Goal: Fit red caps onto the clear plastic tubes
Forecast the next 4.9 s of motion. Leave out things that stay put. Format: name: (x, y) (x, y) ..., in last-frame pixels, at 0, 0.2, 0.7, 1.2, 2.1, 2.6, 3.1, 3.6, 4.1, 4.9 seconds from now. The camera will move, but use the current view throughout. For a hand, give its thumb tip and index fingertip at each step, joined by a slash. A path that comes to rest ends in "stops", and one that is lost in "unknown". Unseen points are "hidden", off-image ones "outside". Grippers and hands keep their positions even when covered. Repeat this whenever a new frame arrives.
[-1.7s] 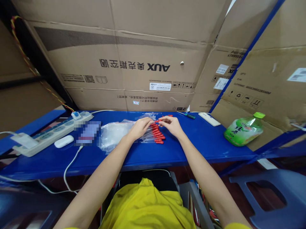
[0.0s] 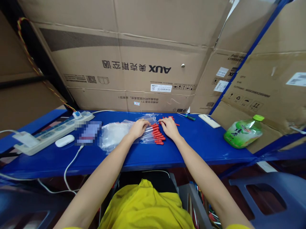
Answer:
red cap: (177, 125) (177, 125) (177, 125) (177, 125) (177, 125) (177, 124) (174, 114) (160, 119) (160, 121) (159, 123)
left hand: (147, 125)/(150, 126) (147, 127)/(150, 127) (147, 127)/(149, 127) (148, 127)/(151, 127) (154, 123)/(156, 122) (150, 119)/(152, 121) (151, 121)/(152, 124) (153, 122)/(153, 126) (154, 123)/(154, 127) (155, 124)/(156, 127)
right hand: (161, 122)/(158, 122) (160, 124)/(156, 123) (159, 126)/(156, 124) (160, 124)/(159, 125) (156, 120)/(154, 119) (177, 125)/(175, 122) (171, 116)/(171, 113) (159, 122)/(161, 119) (158, 123)/(158, 121) (157, 124)/(158, 122)

